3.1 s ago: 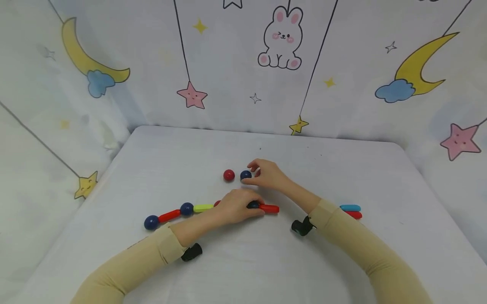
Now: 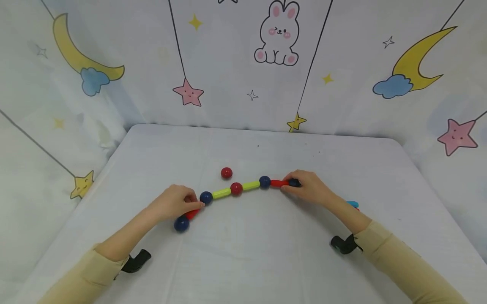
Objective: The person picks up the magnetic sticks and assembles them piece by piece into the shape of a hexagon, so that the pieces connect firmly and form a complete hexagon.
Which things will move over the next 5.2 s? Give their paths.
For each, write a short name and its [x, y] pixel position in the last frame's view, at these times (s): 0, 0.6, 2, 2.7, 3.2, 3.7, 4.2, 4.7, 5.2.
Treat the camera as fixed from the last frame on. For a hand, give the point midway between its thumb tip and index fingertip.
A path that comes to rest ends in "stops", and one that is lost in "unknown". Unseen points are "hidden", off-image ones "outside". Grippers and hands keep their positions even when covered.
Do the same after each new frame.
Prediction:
chain of magnetic sticks and balls: [236, 189] [242, 191] [232, 188] [229, 192] [227, 197] [225, 201] stops
dark blue magnetic ball: [294, 182] [292, 179] [285, 178] [279, 177] [275, 176] [271, 176] [271, 178] stops
left hand: [201, 208] [221, 214] [232, 244] [252, 242] [258, 242] [263, 245] [269, 240] [265, 179] [266, 179]
right hand: [285, 186] [283, 182] [277, 182] [270, 180] [265, 180] [264, 180] [270, 180] [270, 180] [277, 179]

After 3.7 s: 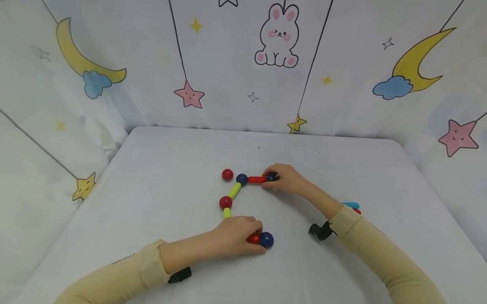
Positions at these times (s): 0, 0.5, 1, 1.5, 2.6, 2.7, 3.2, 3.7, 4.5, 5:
chain of magnetic sticks and balls: [226, 203] [227, 205] [226, 205] [225, 207] [226, 206] [226, 206] [223, 212] [219, 221] [214, 229] [211, 239]
dark blue magnetic ball: [272, 177] [271, 179] [269, 180] [268, 179] [269, 179] [269, 179] [264, 181] [258, 183] [251, 185] [242, 187]
light blue magnetic stick: [350, 205] [350, 205] [350, 205] [350, 205] [321, 194] [310, 191] [281, 184] [271, 185] [264, 186] [254, 187]
left hand: [264, 246] [270, 241] [265, 181] [267, 180] [270, 179] [271, 179] [267, 181] [260, 184] [261, 188] [251, 190]
right hand: [265, 182] [271, 181] [271, 181] [278, 180] [321, 196] [310, 192] [281, 185] [273, 185] [270, 186] [263, 178]

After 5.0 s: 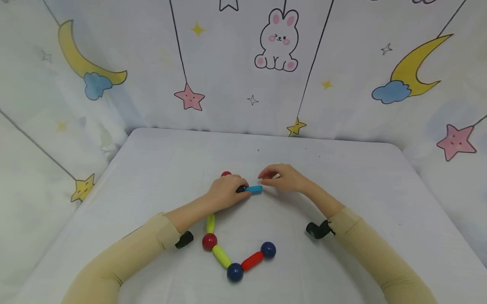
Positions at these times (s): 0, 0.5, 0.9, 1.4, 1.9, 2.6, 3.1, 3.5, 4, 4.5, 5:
chain of magnetic sticks and balls: [210, 241] [205, 253] [205, 254] [205, 253] [206, 249] [207, 244] stops
dark blue magnetic ball: [241, 189] [225, 191] [224, 193] [224, 191] [230, 189] hidden hidden hidden hidden hidden hidden
light blue magnetic stick: [253, 189] [239, 189] [238, 190] [238, 190] [244, 189] [250, 186] hidden hidden hidden hidden [254, 183]
red magnetic ball: [226, 174] [226, 174] [227, 176] [252, 177] [258, 185] [262, 185] stops
red magnetic stick: [353, 217] [353, 217] [353, 217] [353, 217] [353, 217] [353, 217] [353, 217] [350, 216] [294, 190] [279, 187] [277, 184]
left hand: [250, 192] [235, 194] [234, 194] [235, 194] [240, 193] [255, 186] [262, 186] stops
right hand: [262, 181] [238, 174] [228, 178] [251, 179] [259, 186] [264, 186] [308, 193] [347, 219] [295, 194] [277, 190] [272, 187]

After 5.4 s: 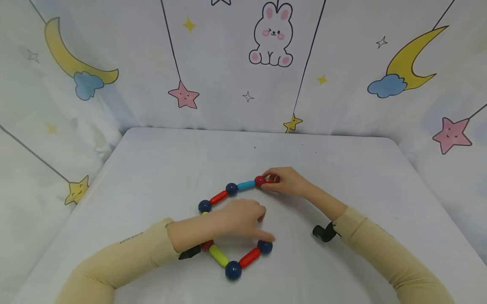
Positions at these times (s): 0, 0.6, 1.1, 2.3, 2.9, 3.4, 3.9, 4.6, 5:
chain of magnetic sticks and balls: [207, 244] [208, 226] [214, 202] [214, 202] [213, 202] [219, 211] [219, 200] [229, 195] [231, 194]
dark blue magnetic ball: [231, 189] [237, 183] [250, 171] [254, 178] [255, 180] [255, 180] [262, 180] [271, 173] [272, 173]
light blue magnetic stick: [246, 185] [252, 181] [264, 173] [265, 187] [265, 189] [264, 189] [270, 185] [278, 183] [280, 184]
red magnetic ball: [260, 181] [266, 179] [278, 178] hidden hidden hidden [283, 202] hidden hidden
red magnetic stick: [272, 180] [279, 185] [284, 189] [273, 208] [271, 212] [271, 212] [274, 213] [278, 208] [281, 208]
left hand: [267, 230] [267, 247] [264, 232] [264, 231] [264, 231] [239, 188] [234, 180] [237, 184] [236, 186]
right hand: [265, 184] [270, 181] [283, 176] [275, 208] [275, 213] [268, 193] [267, 186] [279, 184] [281, 188]

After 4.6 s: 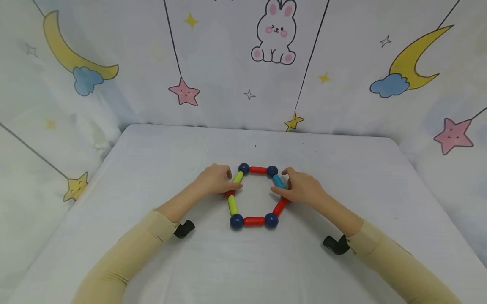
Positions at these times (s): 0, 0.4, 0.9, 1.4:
left hand: [237, 182] [237, 184] [239, 215] [241, 192]
right hand: [280, 183] [282, 187] [274, 222] [284, 192]

